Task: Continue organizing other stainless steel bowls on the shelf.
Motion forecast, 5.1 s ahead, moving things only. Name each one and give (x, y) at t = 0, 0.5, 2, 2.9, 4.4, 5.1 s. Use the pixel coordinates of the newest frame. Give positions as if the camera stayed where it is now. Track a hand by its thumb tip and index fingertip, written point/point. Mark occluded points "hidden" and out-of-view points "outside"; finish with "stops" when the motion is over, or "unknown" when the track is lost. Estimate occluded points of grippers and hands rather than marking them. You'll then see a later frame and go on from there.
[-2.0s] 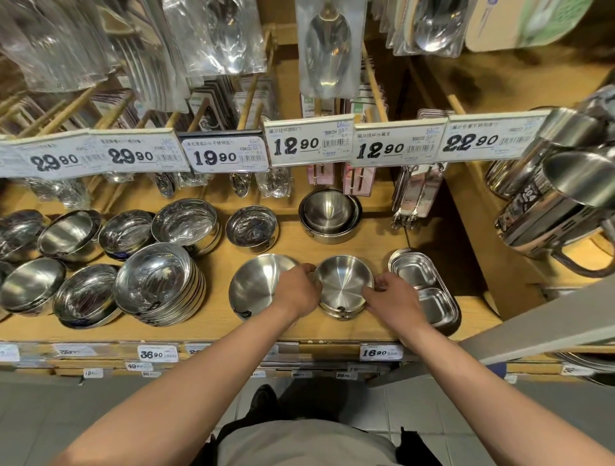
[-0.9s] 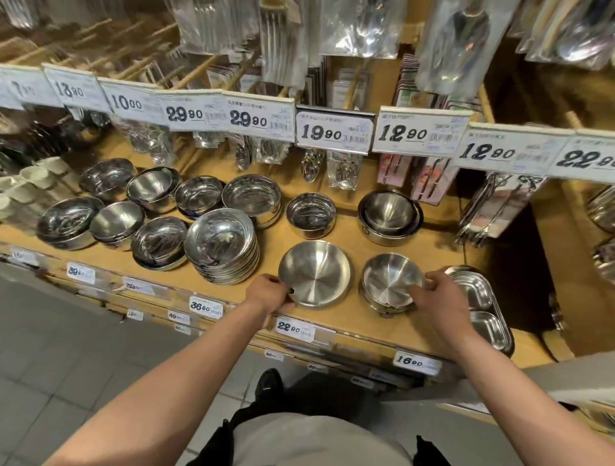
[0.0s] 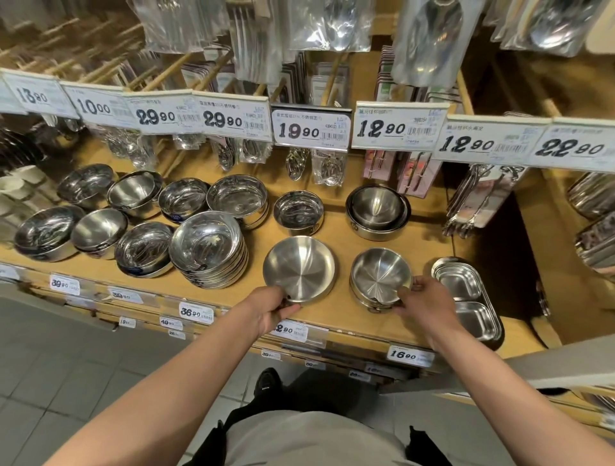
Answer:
small brushed steel bowl: (99, 230) (99, 230) (99, 230) (99, 228) (110, 228) (44, 197)
polished steel bowl: (145, 246) (145, 246) (145, 246) (149, 246) (134, 239) (99, 221)
left hand: (291, 298)/(293, 295) (271, 288)/(272, 296) (74, 266)/(76, 266) (72, 239)/(71, 238) (83, 222)/(79, 218) (9, 204)/(26, 198)
right hand: (397, 289)/(400, 286) (399, 273)/(405, 263) (178, 256)/(181, 247) (150, 259)/(161, 265) (126, 253)/(161, 233) (96, 238)/(110, 225)

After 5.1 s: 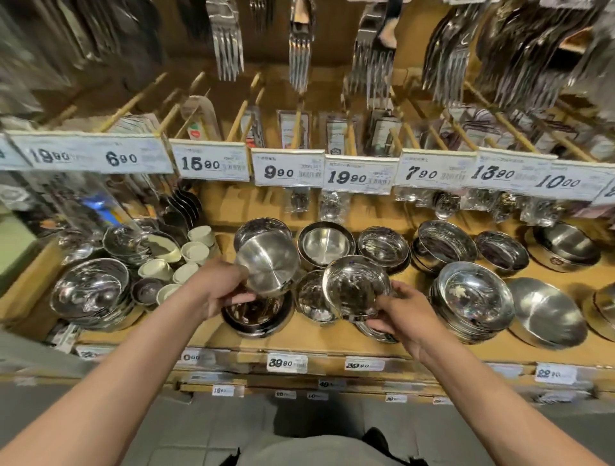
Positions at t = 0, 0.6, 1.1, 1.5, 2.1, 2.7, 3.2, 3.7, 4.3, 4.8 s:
small brushed steel bowl: (267, 263) (236, 286) (249, 290) (252, 296) (250, 293) (250, 293) (250, 293) (256, 295) (254, 296) (242, 279)
polished steel bowl: (357, 286) (326, 290) (326, 291) (325, 291) (331, 291) stops
left hand: (251, 278)/(250, 268) (219, 303)/(219, 298) (235, 301)/(231, 296) (240, 300)/(232, 305) (317, 297)/(304, 286) (310, 293)/(305, 277) (309, 294)/(303, 276) (246, 285)/(244, 278) (226, 300)/(232, 291) (212, 290)/(219, 290)
right hand: (370, 306)/(370, 289) (341, 292)/(349, 283) (341, 304)/(348, 294) (345, 303)/(346, 292) (345, 304)/(352, 294) (346, 308)/(353, 296) (345, 307)/(354, 298) (368, 278)/(369, 278) (344, 245)/(347, 242) (342, 244)/(343, 242)

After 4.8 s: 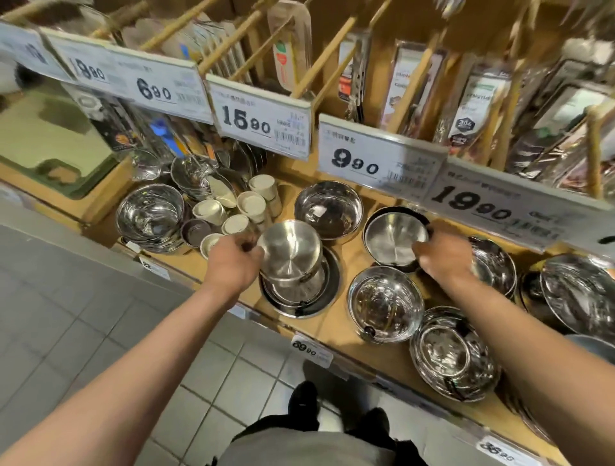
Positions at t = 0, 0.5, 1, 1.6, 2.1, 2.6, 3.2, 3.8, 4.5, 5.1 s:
small brushed steel bowl: (289, 251) (307, 247) (437, 288) outside outside outside outside outside outside outside
small brushed steel bowl: (396, 238) (425, 239) (574, 349) outside outside outside outside stops
left hand: (254, 254)/(261, 257) (277, 244)/(285, 237) (412, 268)/(401, 285) outside outside outside outside outside outside outside
right hand: (420, 246)/(423, 243) (453, 242)/(455, 238) (613, 373)/outside outside outside outside outside outside outside outside

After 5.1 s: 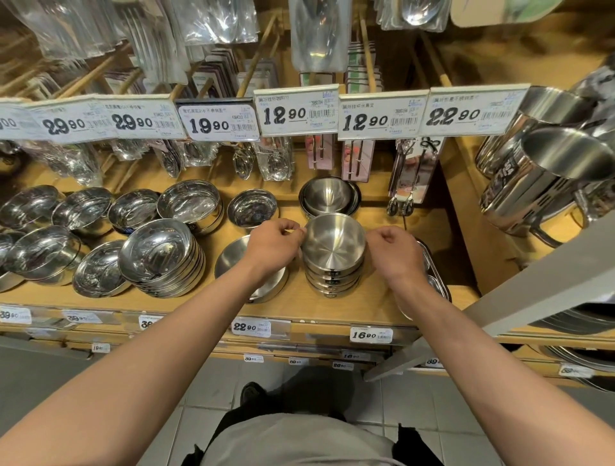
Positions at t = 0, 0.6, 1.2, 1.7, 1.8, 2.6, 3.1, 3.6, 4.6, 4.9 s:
small brushed steel bowl: (328, 194) (327, 198) (311, 196) (258, 207) (259, 211) (267, 202) (286, 192) (325, 206) (313, 216) (312, 226)
shiny wide-rimmed steel bowl: hidden hidden (336, 201) (323, 201) (323, 201) (337, 203) (358, 197) (391, 209) (393, 265) (389, 292)
left hand: (302, 227)/(306, 233) (318, 201)/(299, 205) (296, 200)/(291, 205) (239, 219)/(229, 217) (238, 223)/(229, 220) (246, 214)/(239, 208) (260, 202)/(254, 199) (295, 212)/(282, 208) (290, 227)/(292, 211) (282, 240)/(292, 227)
right hand: (368, 229)/(366, 236) (388, 221)/(379, 220) (379, 224)/(367, 230) (343, 202)/(354, 212) (340, 202)/(351, 213) (355, 204)/(357, 215) (373, 211)/(371, 210) (400, 219)/(399, 221) (404, 295)/(400, 278) (403, 317)/(395, 308)

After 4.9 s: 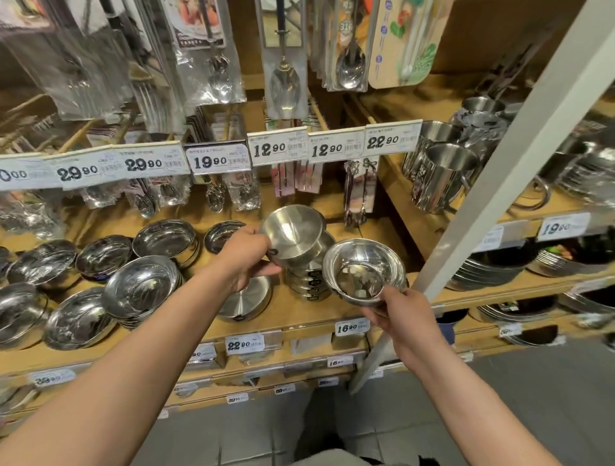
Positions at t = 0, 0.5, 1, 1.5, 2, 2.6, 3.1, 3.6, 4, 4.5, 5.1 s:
small brushed steel bowl: (293, 233) (298, 252) (307, 233) (303, 214) (311, 220) (313, 238) (313, 232) (311, 237) stops
shiny wide-rimmed steel bowl: (363, 271) (376, 283) (376, 278) (373, 266) (368, 265) (374, 275) (374, 279) (374, 288) (371, 288) (370, 284) (301, 285)
left hand: (270, 249)/(277, 237) (268, 265)/(279, 240) (286, 229)/(287, 237) (284, 238)/(294, 222) (288, 225)/(293, 226) (291, 239)/(297, 239) (294, 243)/(297, 240) (294, 251)/(295, 247) (289, 247)/(290, 244) (288, 246)/(289, 245) (163, 286)/(163, 292)
right hand: (377, 290)/(370, 286) (393, 305)/(387, 301) (393, 300)/(388, 299) (389, 286)/(385, 286) (383, 287)/(379, 284) (391, 298)/(387, 295) (391, 303)/(388, 300) (393, 312)/(389, 307) (388, 311)/(386, 307) (388, 308)/(385, 303) (329, 307)/(324, 300)

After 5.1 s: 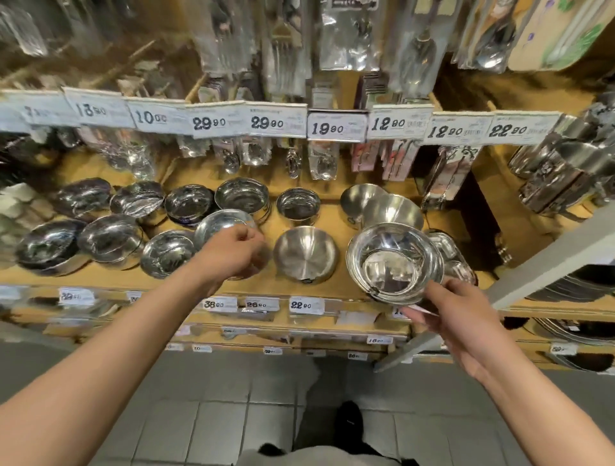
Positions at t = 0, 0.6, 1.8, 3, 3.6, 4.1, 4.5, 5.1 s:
shiny wide-rimmed steel bowl: (394, 263) (238, 244) (149, 228) (218, 214) (221, 227) (221, 251) hidden hidden
shiny wide-rimmed steel bowl: (169, 254) (169, 254) (169, 254) (159, 253) (154, 225) (218, 222) (221, 227) (223, 229)
left hand: (262, 240)/(263, 245) (84, 265)/(93, 262) (76, 237)/(82, 234) (146, 264)/(148, 268) (129, 243)/(128, 241) (197, 235)/(197, 233) (202, 234)/(192, 224) (198, 233)/(190, 229)
right hand: (417, 289)/(411, 282) (267, 260)/(266, 259) (178, 238)/(183, 232) (255, 229)/(249, 225) (251, 233)/(251, 233) (260, 237)/(257, 233) (251, 235)/(253, 229) (248, 232)/(250, 225)

